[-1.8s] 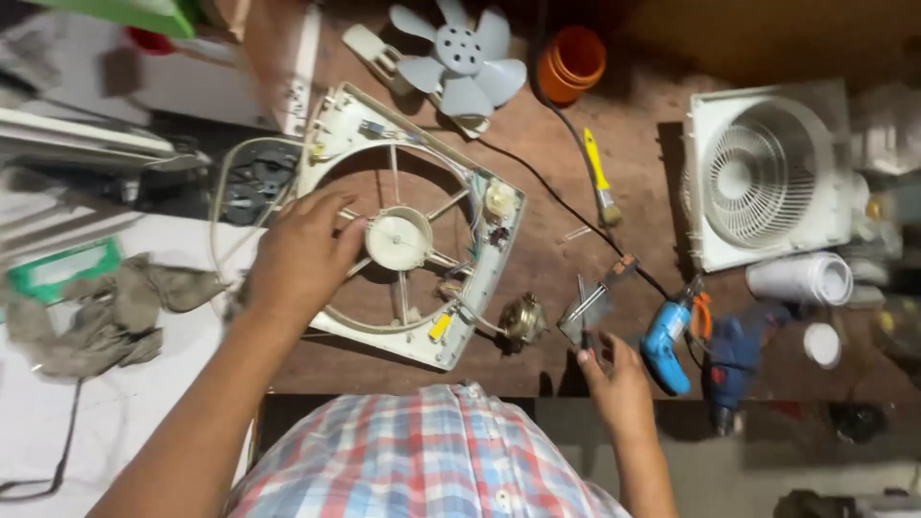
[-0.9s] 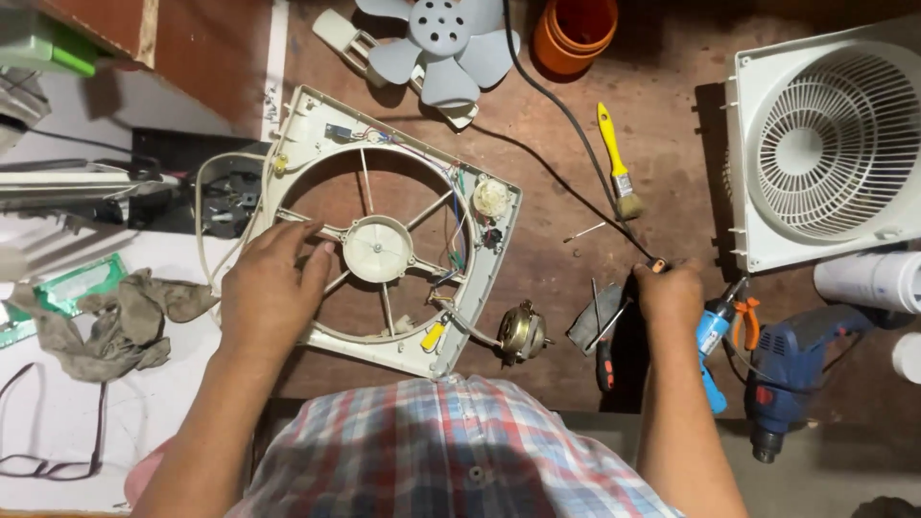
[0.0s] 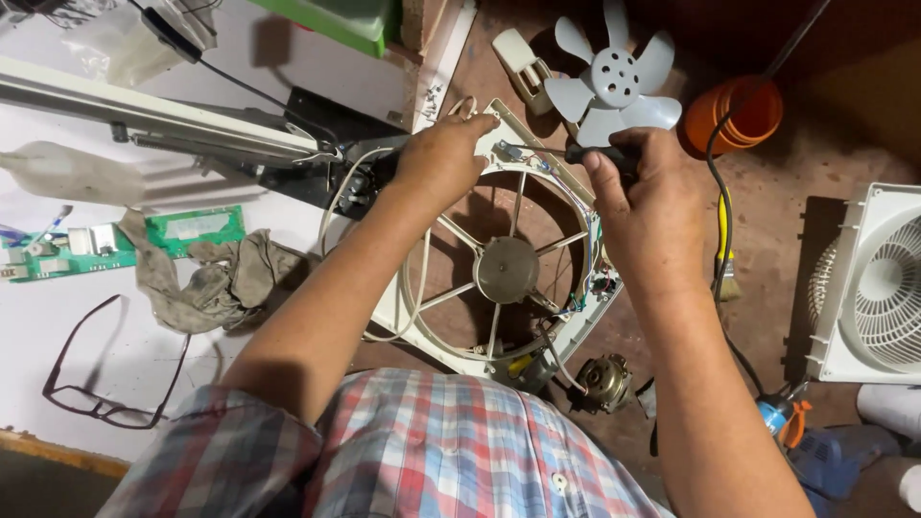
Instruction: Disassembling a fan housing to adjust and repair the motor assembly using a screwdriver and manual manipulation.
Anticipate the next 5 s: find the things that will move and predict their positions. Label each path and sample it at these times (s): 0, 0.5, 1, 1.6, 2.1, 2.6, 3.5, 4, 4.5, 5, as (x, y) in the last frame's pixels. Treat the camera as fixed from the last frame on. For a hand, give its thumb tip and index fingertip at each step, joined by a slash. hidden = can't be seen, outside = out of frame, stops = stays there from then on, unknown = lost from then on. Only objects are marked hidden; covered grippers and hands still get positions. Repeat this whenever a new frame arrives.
black and orange screwdriver: (583, 154) (565, 141) (554, 148) (560, 154) (545, 144) (546, 139) (551, 130) (552, 135) (553, 147) (551, 154)
right hand: (597, 151)/(625, 133) (580, 143)/(605, 130) (563, 173)/(581, 146) (572, 171)/(586, 151) (562, 170)/(555, 149) (565, 162)/(563, 121) (537, 136)/(590, 95) (579, 129)/(581, 108) (586, 130)/(598, 119) (569, 161)/(585, 151)

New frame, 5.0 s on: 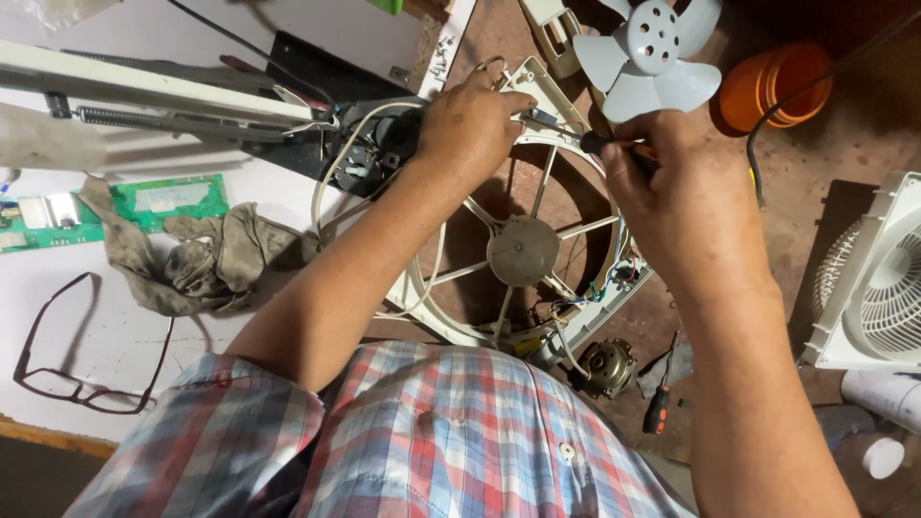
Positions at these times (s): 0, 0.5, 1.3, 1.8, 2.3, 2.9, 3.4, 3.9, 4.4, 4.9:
black and orange screwdriver: (593, 142) (602, 140) (595, 143) (573, 133) (581, 128) (567, 129) (584, 134) (601, 140) (681, 204) (750, 374)
left hand: (518, 128)/(533, 102) (526, 125)/(534, 104) (527, 124)/(534, 102) (525, 133)/(532, 104) (478, 137)/(529, 103) (501, 135)/(536, 107) (503, 139)/(532, 107) (509, 130)/(529, 104) (533, 127)/(542, 118) (530, 102)/(527, 115)
right hand: (613, 151)/(630, 139) (628, 146)/(652, 151) (614, 154)/(639, 141) (586, 154)/(608, 138) (600, 108)/(630, 106) (602, 143)/(585, 106) (643, 164)/(600, 114) (646, 166)/(618, 124) (689, 233)/(688, 211) (748, 388)/(761, 380)

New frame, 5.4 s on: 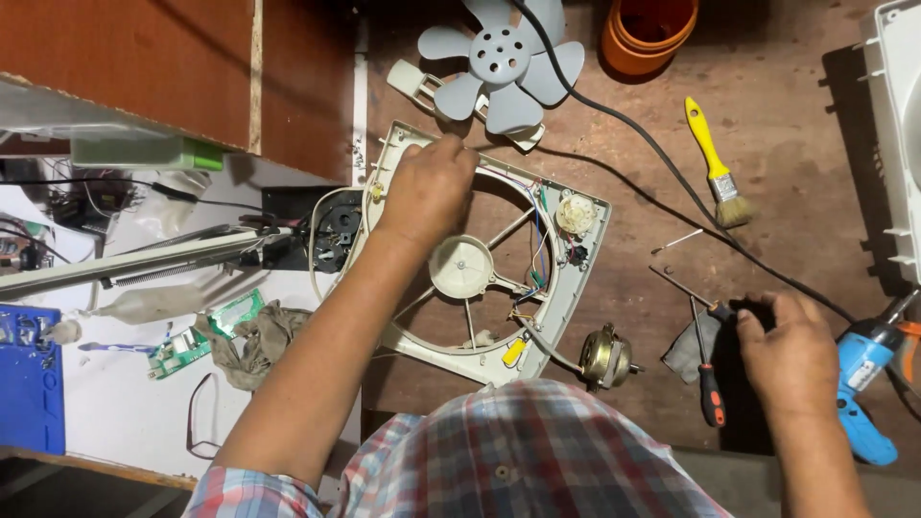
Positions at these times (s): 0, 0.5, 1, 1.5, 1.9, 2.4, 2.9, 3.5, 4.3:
small gray wired component: (432, 158) (432, 158) (438, 149) (453, 169) (477, 197) (478, 192) (475, 187) hidden hidden
left hand: (450, 183)/(465, 177) (457, 198)/(442, 194) (443, 151)/(427, 145) (459, 181)/(458, 166) (482, 217)/(487, 214) (495, 219)/(489, 205) (481, 226)/(472, 218) (471, 186)/(476, 176) (471, 190)/(454, 173)
right hand: (746, 315)/(754, 299) (571, 228)/(566, 213) (505, 202)/(497, 192) (508, 189)/(503, 178) (496, 188)/(490, 168) (492, 188)/(493, 184) (483, 191)/(495, 190) (484, 178)/(485, 140) (484, 185)/(491, 141)

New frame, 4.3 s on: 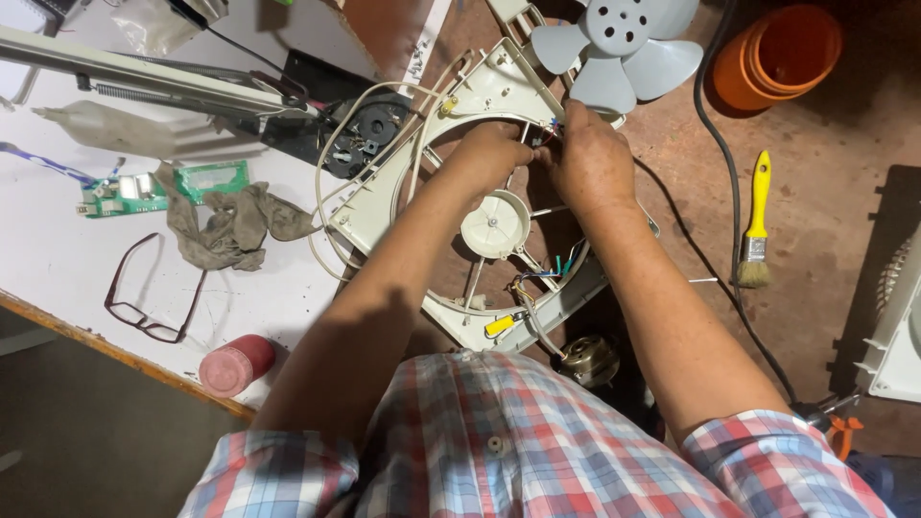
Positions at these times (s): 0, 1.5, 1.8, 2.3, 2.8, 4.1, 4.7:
cream power cord with plug: (321, 161) (321, 161) (321, 161) (321, 161) (329, 177) (311, 178) (311, 178)
left hand: (530, 156)/(512, 130) (560, 377)/(616, 343) (564, 371)/(618, 336) (425, 281)/(404, 250) (389, 262)/(386, 246) (288, 253)/(272, 244) (399, 280)/(387, 289)
right hand: (542, 156)/(570, 114) (602, 377)/(598, 372) (606, 372)/(596, 377) (647, 403)/(646, 389) (393, 170)/(383, 192) (487, 264)/(502, 247) (429, 325)/(454, 303)

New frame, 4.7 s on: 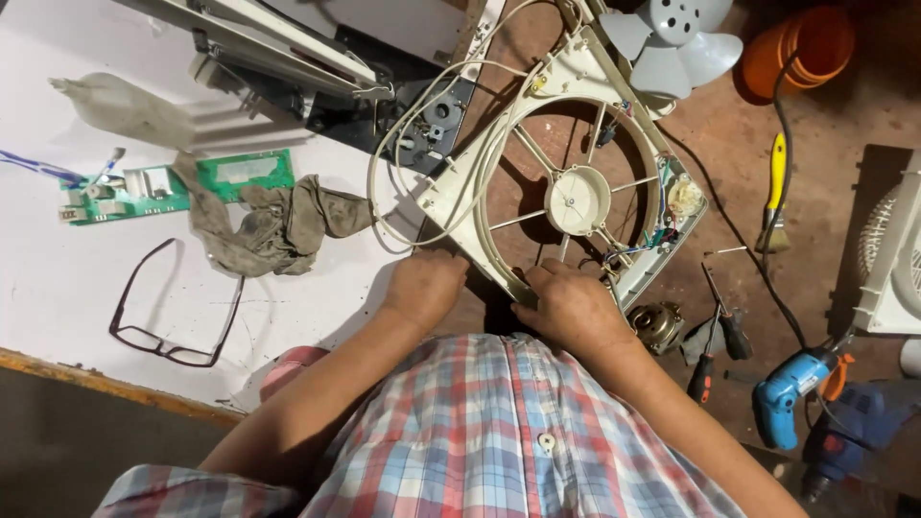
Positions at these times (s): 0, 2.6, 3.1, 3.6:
cream power cord with plug: (374, 165) outside outside outside

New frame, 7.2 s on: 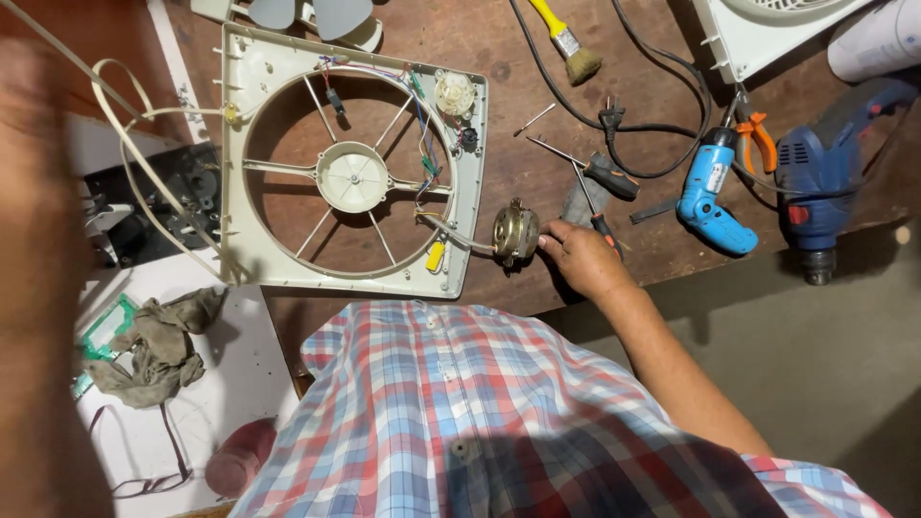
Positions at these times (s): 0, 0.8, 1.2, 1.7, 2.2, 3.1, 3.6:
left hand: (17, 43)/(62, 85) (355, 350)/(353, 335) (363, 362)/(363, 353) (369, 342)/(373, 338) (395, 320)/(406, 314) (522, 253)/(509, 210) (522, 252)/(507, 209)

